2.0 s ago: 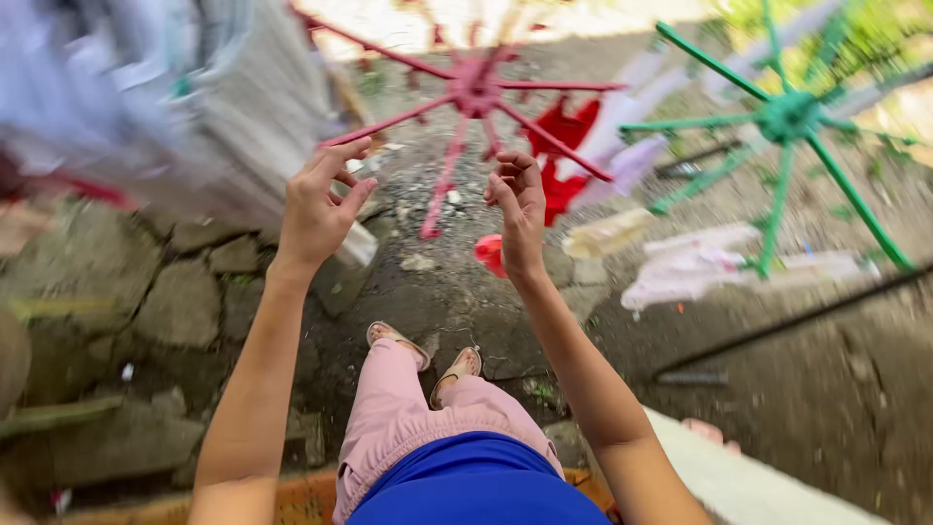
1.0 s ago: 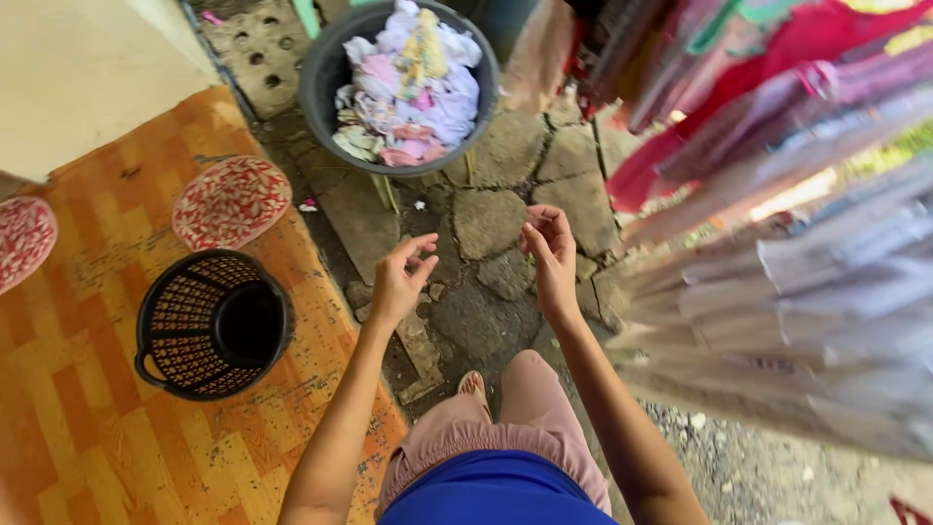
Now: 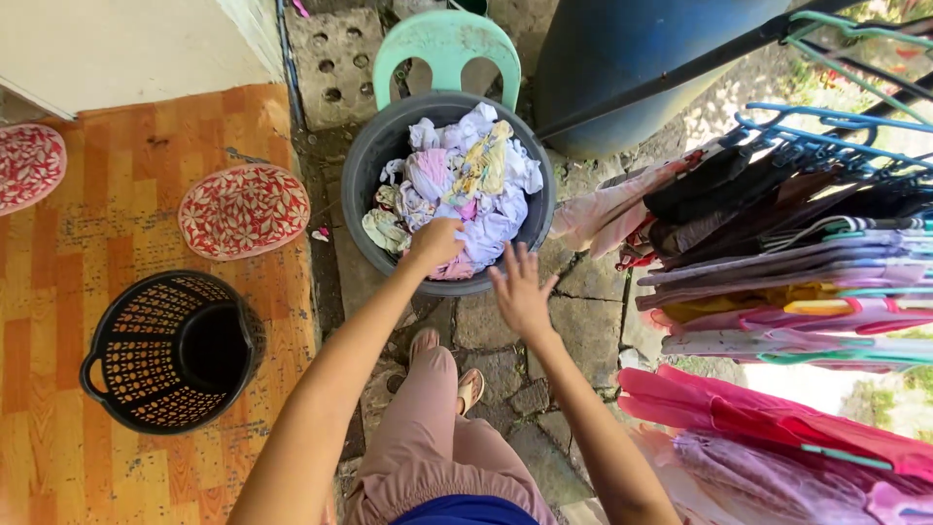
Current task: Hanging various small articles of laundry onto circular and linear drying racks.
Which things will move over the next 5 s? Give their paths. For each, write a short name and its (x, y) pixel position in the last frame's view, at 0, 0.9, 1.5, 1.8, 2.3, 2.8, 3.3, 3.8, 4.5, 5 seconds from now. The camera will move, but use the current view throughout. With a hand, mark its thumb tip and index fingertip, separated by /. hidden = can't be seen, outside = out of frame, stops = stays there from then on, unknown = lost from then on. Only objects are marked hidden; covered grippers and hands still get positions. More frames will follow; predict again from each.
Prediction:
white underwear with purple print: (488, 235) (478, 236) (478, 177) (462, 179) (487, 167) (532, 208) (573, 223) (564, 291) (775, 521) outside
left hand: (462, 243)/(460, 230) (483, 228)/(480, 208) (470, 178)/(472, 162) (444, 146)/(454, 153) (435, 140)/(434, 130) (489, 198)/(495, 190) (524, 150)/(528, 127) (546, 211)/(575, 136) (838, 417)/outside outside
right hand: (490, 271)/(505, 241) (519, 209)/(533, 195) (486, 205)/(500, 169) (485, 209)/(490, 200) (542, 166)/(519, 177) (600, 180)/(597, 210) (653, 239)/(661, 260) (661, 328)/(717, 292) outside outside

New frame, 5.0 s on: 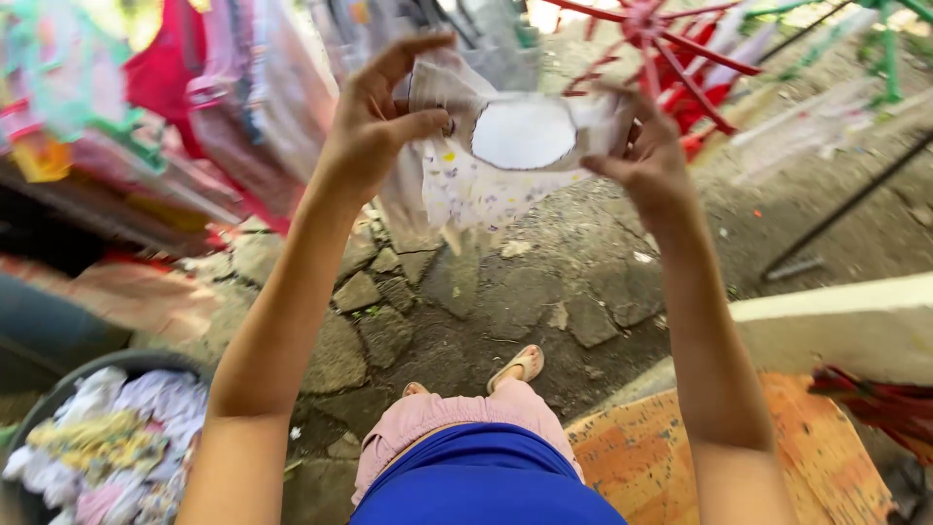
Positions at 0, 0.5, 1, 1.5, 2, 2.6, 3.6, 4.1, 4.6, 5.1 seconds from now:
white underwear with purple print: (507, 153) (754, 230) (855, 186) outside outside outside (896, 35) (915, 22) (927, 32) (903, 47)
green circular clip hanger: hidden hidden hidden (820, 4) (820, 4) outside outside outside outside outside
left hand: (449, 118)/(442, 37) (659, 158)/(675, 144) (756, 141)/(778, 130) (877, 104)/(879, 102) outside (910, 4)/outside (898, 21)/(902, 14) (889, 27)/(893, 19) (904, 44)/outside (905, 47)/(913, 33)
right hand: (578, 163)/(591, 93) (788, 238)/(794, 219) (860, 243)/(867, 224) outside outside (923, 86)/(919, 87) (868, 50)/(866, 53) (883, 42)/(882, 44) (873, 76)/(875, 77) (880, 73)/(874, 74)

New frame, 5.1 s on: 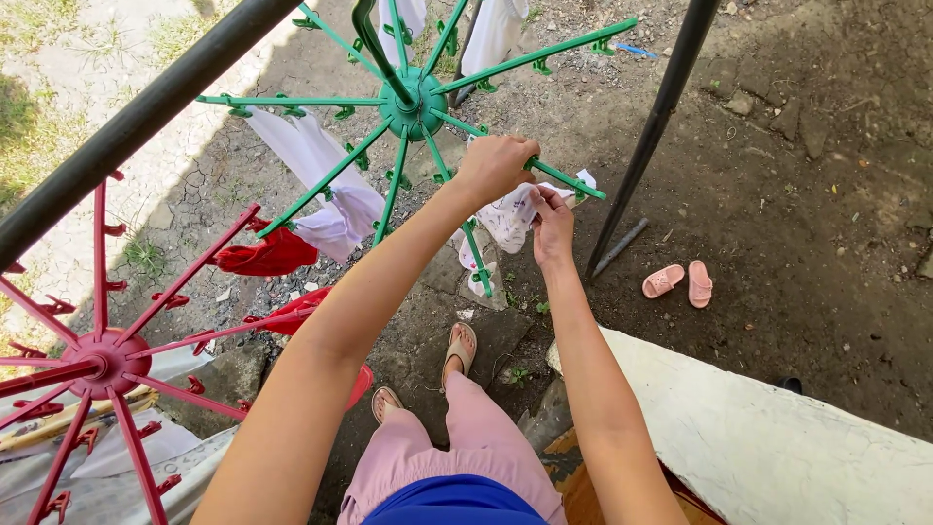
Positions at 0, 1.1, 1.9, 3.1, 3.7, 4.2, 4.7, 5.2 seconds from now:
green circular clip hanger: (413, 104) (381, 96) (381, 96) hidden hidden hidden hidden hidden
left hand: (530, 180)/(529, 157) (509, 190)/(518, 135) (68, 509)/(45, 487) outside outside outside outside outside
right hand: (535, 190)/(533, 187) (536, 192)/(540, 183) (258, 368)/(253, 333) outside outside outside outside outside

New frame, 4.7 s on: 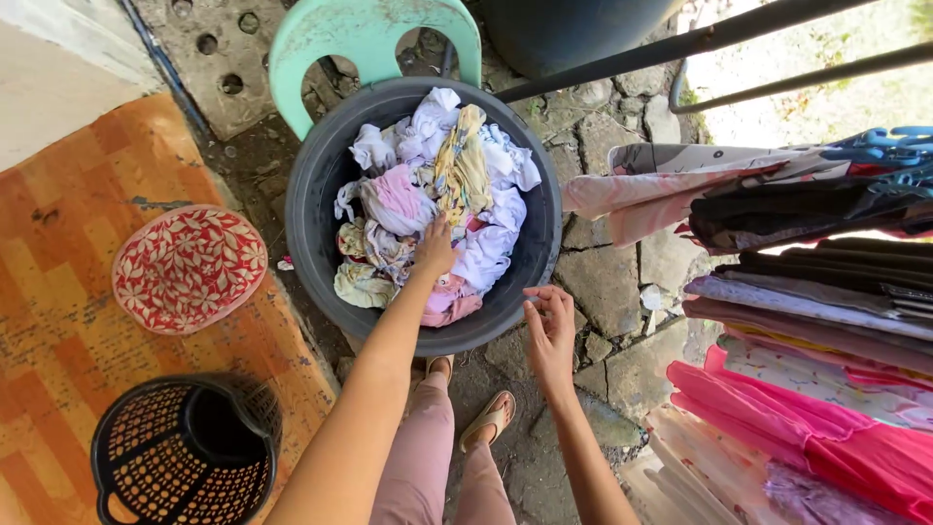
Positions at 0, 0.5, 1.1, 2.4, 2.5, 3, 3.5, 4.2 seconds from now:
yellow underwear with blue print: (458, 175) (466, 199) (471, 272) (620, 328) (617, 334) (670, 368) outside outside
left hand: (459, 249)/(452, 224) (444, 215)/(453, 209) (478, 267)/(469, 249) (558, 285)/(572, 249) (582, 326)/(604, 286) (623, 387)/(635, 358) (721, 492)/(733, 486) outside
right hand: (527, 303)/(527, 293) (512, 266)/(520, 249) (491, 269)/(497, 259) (623, 307)/(639, 306) (615, 322)/(631, 318) (694, 422)/(711, 427) outside outside

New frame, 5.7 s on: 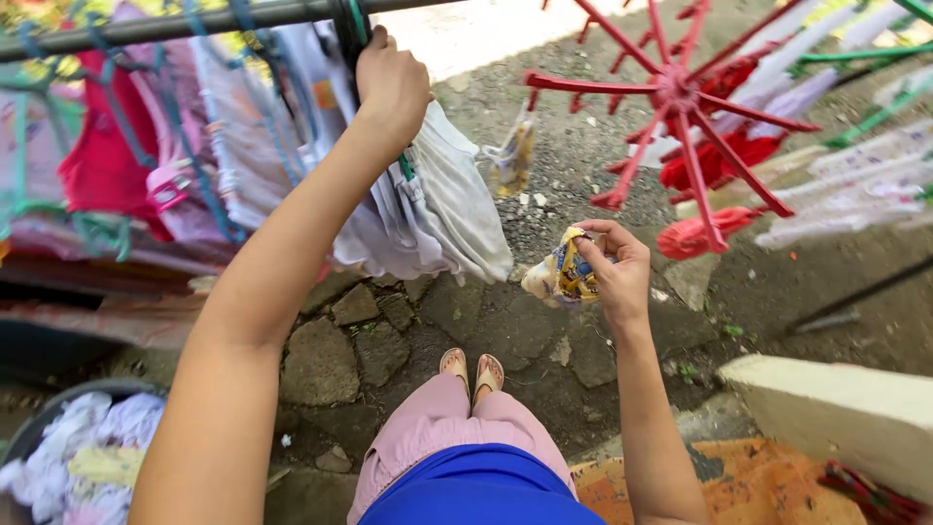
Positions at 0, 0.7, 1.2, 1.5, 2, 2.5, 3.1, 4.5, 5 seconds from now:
yellow underwear with blue print: (563, 271) (493, 256) (522, 252) (534, 255) (530, 257) (531, 220) (473, 225) (475, 226) (439, 161)
red circular clip hanger: (675, 92) (675, 92) (675, 92) (675, 92) (665, 86) (650, 86) (559, 98) (537, 101) (538, 115)
bunch of clothes on hangers: (321, 160) (197, 194) (183, 187) (228, 236) stops
left hand: (428, 97)/(402, 86) (200, 97)/(204, 95) (319, 116)/(294, 119) (514, 104)/(501, 95) (589, 130)/(577, 96) (551, 136)/(541, 119) (479, 180)/(465, 165) (468, 183)/(459, 178) (465, 202)/(447, 180)
right hand: (578, 241)/(577, 228) (489, 223)/(484, 209) (531, 217)/(538, 210) (547, 223)/(553, 218) (533, 226)/(535, 222) (543, 191)/(544, 186) (480, 186)/(483, 187) (477, 183)/(475, 183) (492, 233)/(502, 211)

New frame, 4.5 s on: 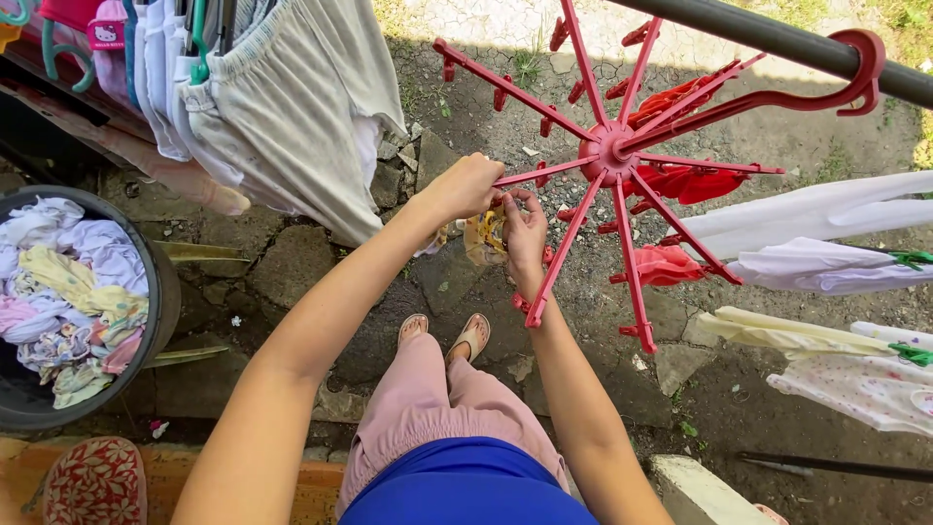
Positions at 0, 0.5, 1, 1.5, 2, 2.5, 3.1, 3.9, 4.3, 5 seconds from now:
yellow underwear with blue print: (487, 233) (511, 147) stops
pale yellow small garment: (76, 284) (76, 284) (76, 284) (76, 284) (76, 284) (44, 301) outside (146, 314) (213, 293) (387, 299)
red circular clip hanger: (609, 153) (605, 167) (615, 176) stops
left hand: (497, 193)/(491, 183) (482, 210)/(477, 180) (169, 222)/(165, 213) outside (116, 334)/(108, 330) (54, 316)/(51, 320) outside (20, 320)/(93, 279) (155, 257)/(199, 272) (294, 249)/(310, 236)
right hand: (508, 197)/(506, 195) (500, 249)/(522, 233) (362, 303)/(363, 292) (70, 366)/(74, 358) (41, 352)/(48, 346) (62, 336)/(72, 333) (48, 290)/(89, 301) outside/(31, 334) (51, 305)/(84, 307) (372, 332)/(388, 309)

